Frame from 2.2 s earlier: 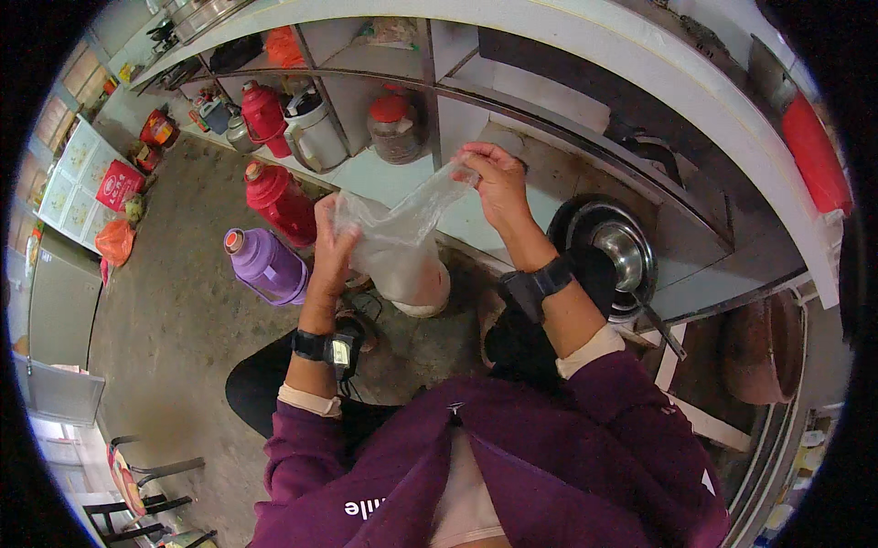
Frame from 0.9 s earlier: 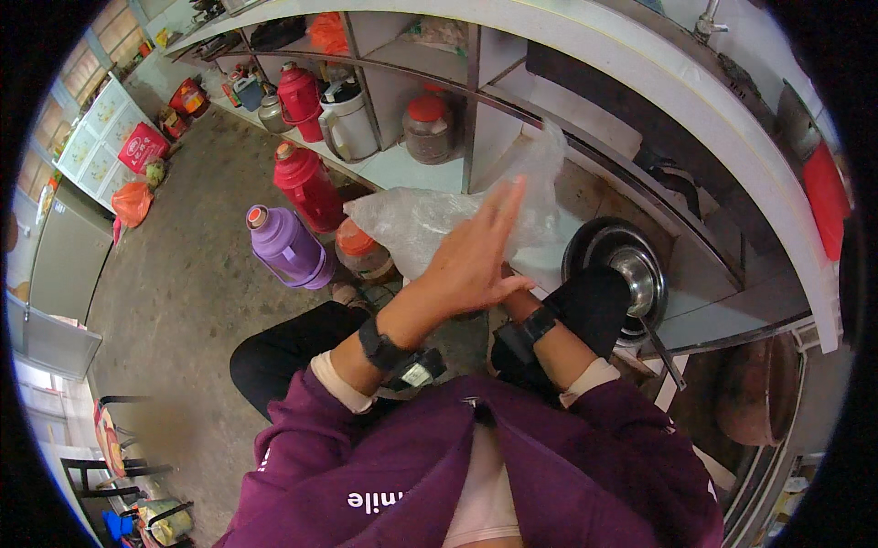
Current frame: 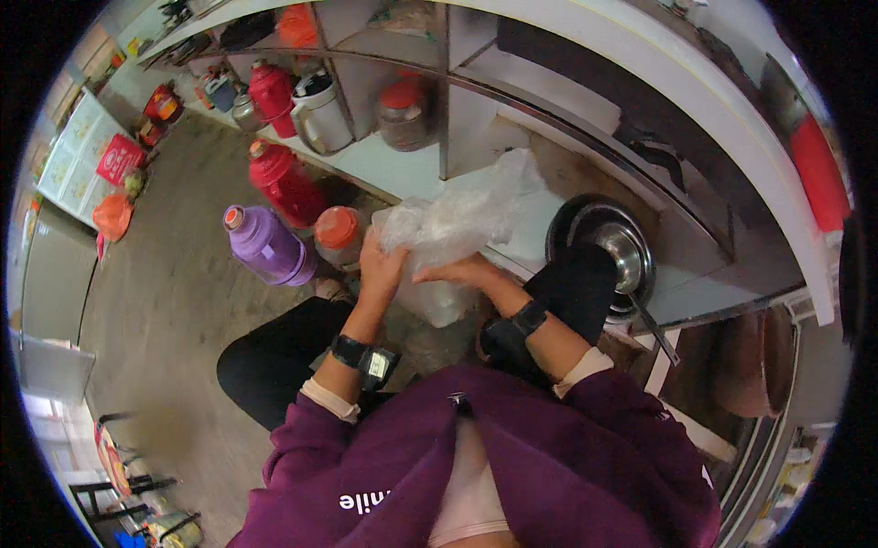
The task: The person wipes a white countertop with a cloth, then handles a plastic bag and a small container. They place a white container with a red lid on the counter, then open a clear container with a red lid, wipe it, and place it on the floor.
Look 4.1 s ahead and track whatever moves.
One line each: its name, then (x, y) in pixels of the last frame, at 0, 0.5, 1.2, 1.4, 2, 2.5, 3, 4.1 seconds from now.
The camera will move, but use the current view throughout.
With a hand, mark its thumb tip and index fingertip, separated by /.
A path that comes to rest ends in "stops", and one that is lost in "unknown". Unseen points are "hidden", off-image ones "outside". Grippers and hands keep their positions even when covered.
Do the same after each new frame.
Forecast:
translucent plastic bag: (450, 236) (449, 233) (431, 251) (451, 240) (461, 253) (431, 233) (437, 265) (411, 256)
left hand: (405, 248)/(400, 224) (421, 287)/(406, 240) (433, 256)/(422, 226) (440, 260)/(426, 224) (435, 271)/(419, 243) (445, 311)/(478, 252) (398, 274)/(407, 251) (449, 284)/(449, 286)
right hand: (414, 282)/(420, 236) (414, 257)/(422, 230) (405, 284)/(408, 255) (403, 281)/(405, 261) (441, 233)/(424, 236) (417, 269)/(425, 257) (454, 264)/(448, 244) (453, 218)/(451, 223)

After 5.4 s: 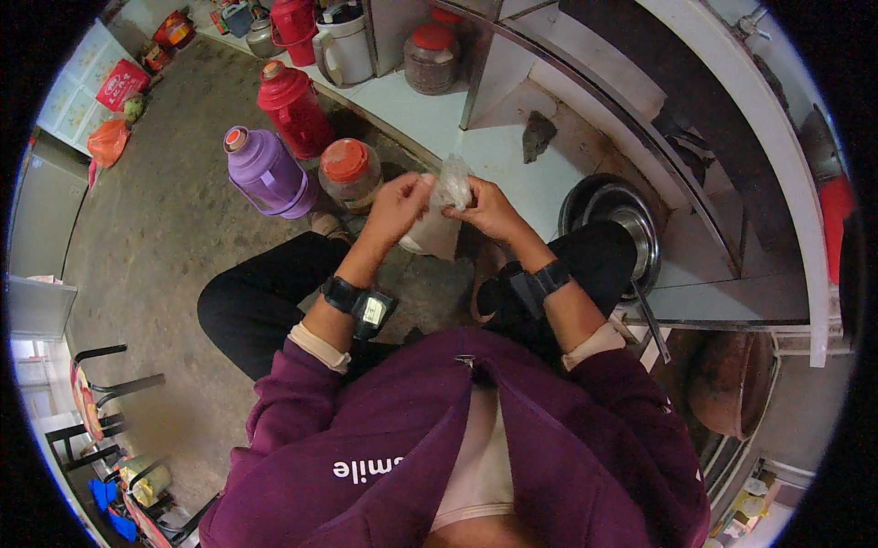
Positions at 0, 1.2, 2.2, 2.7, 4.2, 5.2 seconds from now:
translucent plastic bag: (439, 216) (461, 222) (423, 205) (418, 208) (263, 232) (267, 260)
left hand: (432, 189)/(431, 189) (450, 205)/(448, 199) (429, 192)/(433, 184) (428, 195)/(436, 189) (248, 210)/(252, 211) (484, 180)/(483, 170)
right hand: (444, 214)/(446, 192) (458, 194)/(465, 186) (430, 215)/(435, 185) (429, 208)/(431, 197) (284, 254)/(267, 218) (482, 183)/(482, 168)

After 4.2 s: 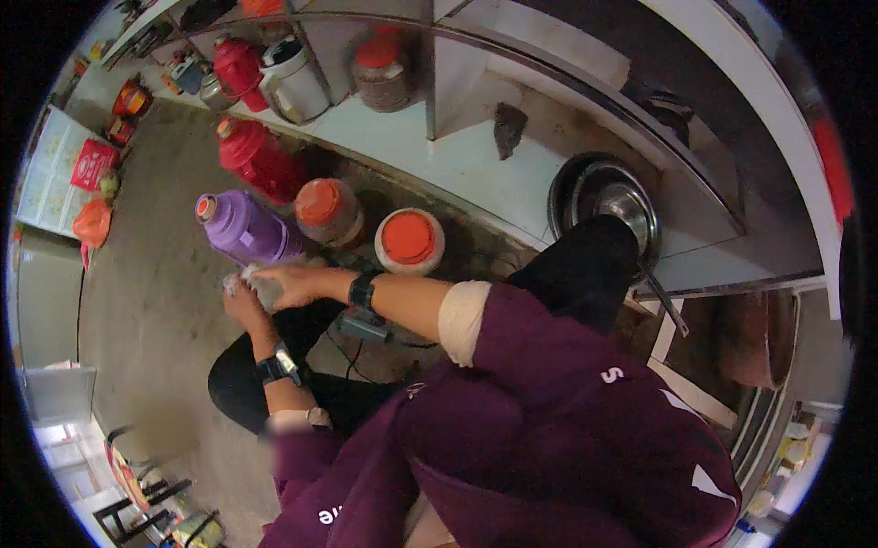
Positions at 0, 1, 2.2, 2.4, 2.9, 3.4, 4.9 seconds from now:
translucent plastic bag: (257, 288) (268, 317) stops
dark gray cleaning cloth: (509, 129) (509, 129) (508, 118) (507, 113) (561, 135) (562, 125) hidden
left hand: (235, 274)/(239, 273) (460, 191)/(458, 180) (481, 186)/(493, 149) (483, 183)/(496, 142) unknown
right hand: (277, 312)/(253, 279) (460, 193)/(456, 177) (502, 142)/(499, 124) (503, 136)/(500, 118) (553, 138)/(558, 128) (554, 135)/(561, 127) (579, 136)/(582, 120)

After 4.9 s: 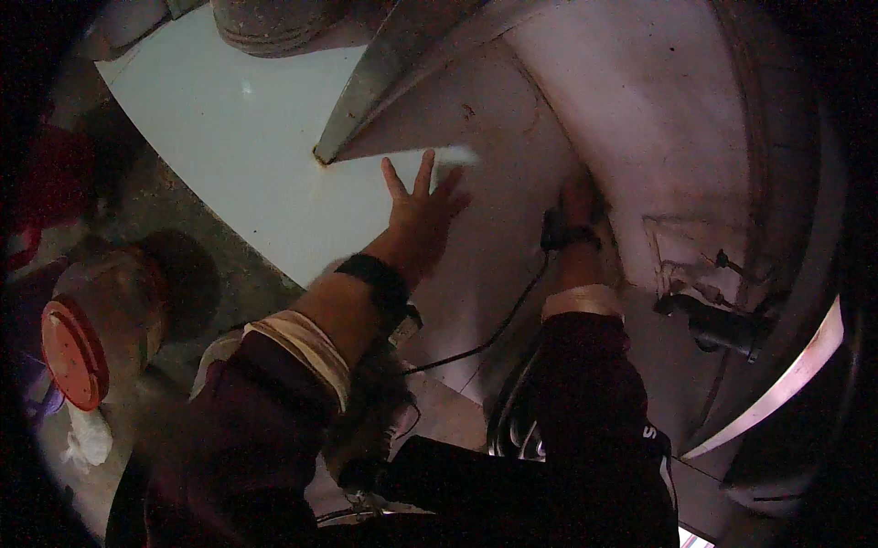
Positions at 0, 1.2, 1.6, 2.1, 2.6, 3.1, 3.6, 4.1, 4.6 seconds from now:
dark gray cleaning cloth: hidden (425, 126) (357, 278) (474, 212) (353, 249) (355, 422) (316, 494) (316, 471) (322, 465)
white jar with red lid: (273, 461) (273, 461) (273, 461) (273, 461) (273, 461) (273, 461) (253, 450) (252, 434) (264, 443)
left hand: (431, 252)/(467, 197) (381, 326)/(406, 282) (384, 359)/(386, 337) (399, 380)/(398, 339) (360, 368)/(348, 329) (300, 415)/(289, 397) (181, 400)/(207, 367) (180, 382)/(196, 351) (285, 422)/(220, 367)
right hand: (556, 193)/(573, 174) (400, 178)/(391, 147) (353, 327)/(346, 301) (451, 234)/(471, 213) (368, 261)/(354, 246) (368, 373)/(349, 363) (297, 452)/(290, 388) (299, 425)/(298, 362) (302, 413)/(296, 363)

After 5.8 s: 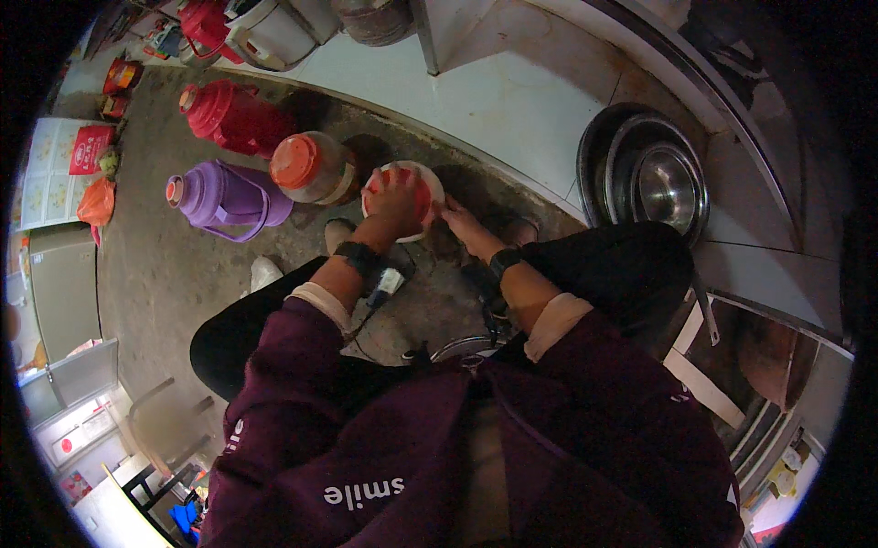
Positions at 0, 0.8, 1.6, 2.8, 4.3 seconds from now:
dark gray cleaning cloth: (442, 240) (443, 241) (444, 245) (475, 223) (492, 128)
white jar with red lid: (406, 199) (409, 197) (405, 200) (443, 163) (493, 71)
left hand: (429, 223)/(411, 167) (429, 218)/(390, 163) (357, 187)/(373, 182) (406, 137)/(409, 126) (487, 93)/(450, 86)
right hand: (428, 202)/(431, 185) (430, 199)/(429, 190) (436, 194)/(434, 186) (487, 155)/(483, 156) (511, 96)/(477, 96)

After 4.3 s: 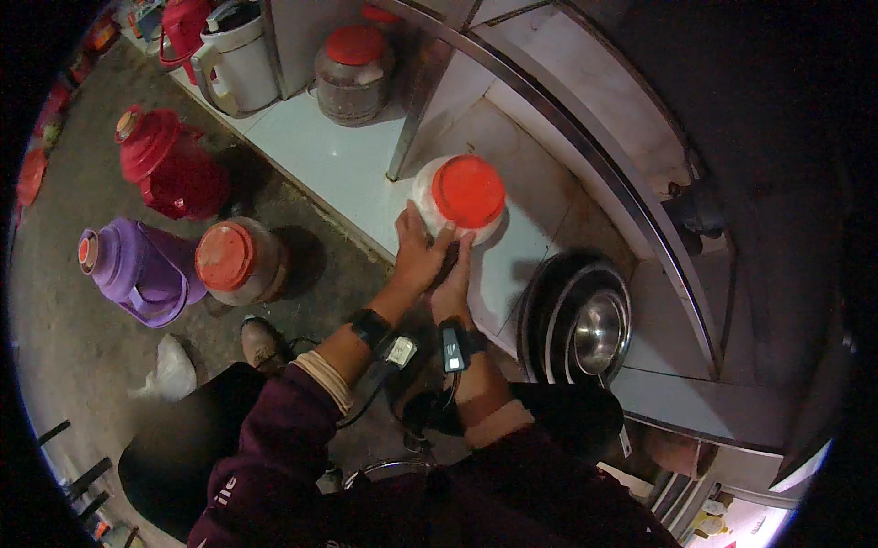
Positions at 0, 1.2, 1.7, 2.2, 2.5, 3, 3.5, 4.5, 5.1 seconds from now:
dark gray cleaning cloth: (446, 264) (387, 309) (307, 296) (300, 297) (332, 324) (379, 375) hidden hidden hidden
white jar with red lid: (460, 199) (490, 148) stops
clear jar with orange-red lid: (240, 260) (240, 260) (242, 258) (253, 264) (286, 295) (330, 344) (334, 351) stops
left hand: (452, 227)/(411, 203) (335, 278)/(331, 283) (226, 249)/(202, 252) (244, 252)/(225, 251) (272, 285)/(250, 280) (333, 356)/(302, 305) (333, 377)/(359, 326) (333, 386)/(370, 351) (342, 387)/(365, 343)
right hand: (476, 236)/(437, 224) (378, 284)/(377, 265) (275, 267)/(283, 236) (274, 267)/(281, 247) (311, 293)/(317, 277) (359, 348)/(362, 320) (333, 369)/(359, 312) (326, 377)/(361, 316) (329, 379)/(358, 322)

